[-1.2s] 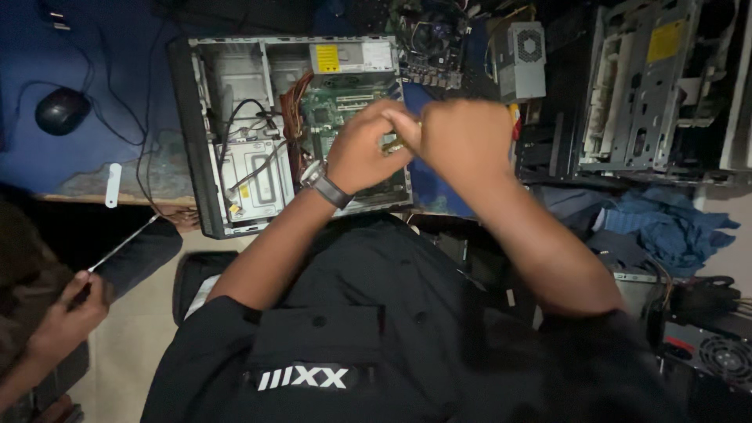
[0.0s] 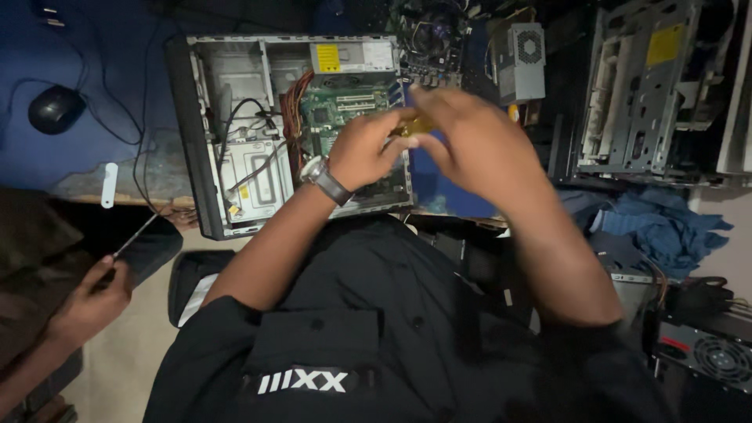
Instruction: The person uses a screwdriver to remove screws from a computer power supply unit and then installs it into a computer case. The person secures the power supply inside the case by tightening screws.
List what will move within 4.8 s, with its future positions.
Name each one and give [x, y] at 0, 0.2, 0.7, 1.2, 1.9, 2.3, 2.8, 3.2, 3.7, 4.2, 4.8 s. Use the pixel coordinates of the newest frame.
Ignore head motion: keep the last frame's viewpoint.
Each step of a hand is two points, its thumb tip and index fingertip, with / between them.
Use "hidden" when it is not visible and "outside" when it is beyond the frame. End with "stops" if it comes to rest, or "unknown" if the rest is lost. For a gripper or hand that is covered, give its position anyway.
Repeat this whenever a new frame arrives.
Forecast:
yellow-handled screwdriver: [414, 126] [421, 130] [421, 127] [415, 125] [408, 118] [404, 122] [393, 116] [387, 113] [380, 117] [376, 121] [394, 112]
left hand: [416, 142]/[417, 113] [423, 158]/[425, 135] [421, 151]/[425, 133] [413, 147]/[419, 118] [398, 136]/[402, 105] [393, 142]/[394, 120] [383, 140]/[381, 119] [379, 141]/[384, 108] [377, 128]/[381, 108] [387, 142]/[383, 130] [390, 143]/[393, 125]
right hand: [412, 130]/[436, 126] [405, 114]/[447, 122] [408, 114]/[435, 105] [402, 125]/[429, 123] [399, 132]/[421, 122] [378, 115]/[415, 118] [369, 103]/[403, 108] [378, 121]/[387, 93] [391, 121]/[379, 90] [349, 99]/[394, 111] [364, 103]/[411, 101]

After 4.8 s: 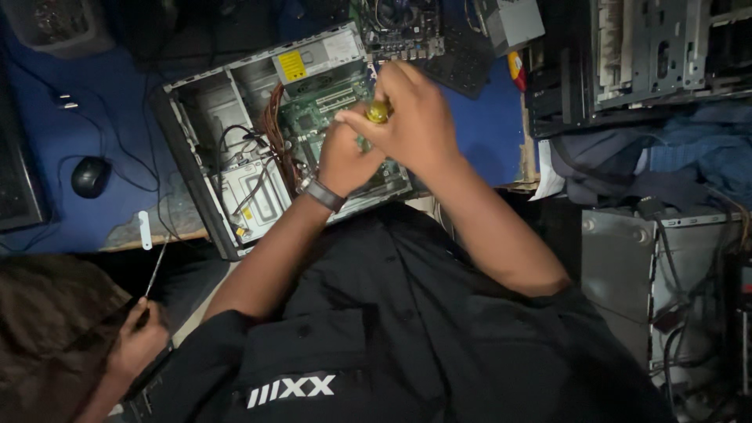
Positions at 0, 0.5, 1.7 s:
left hand: [387, 141]/[384, 121] [380, 145]/[372, 123] [360, 130]/[348, 85]
right hand: [339, 119]/[386, 100] [346, 132]/[373, 110] [350, 133]/[360, 99]

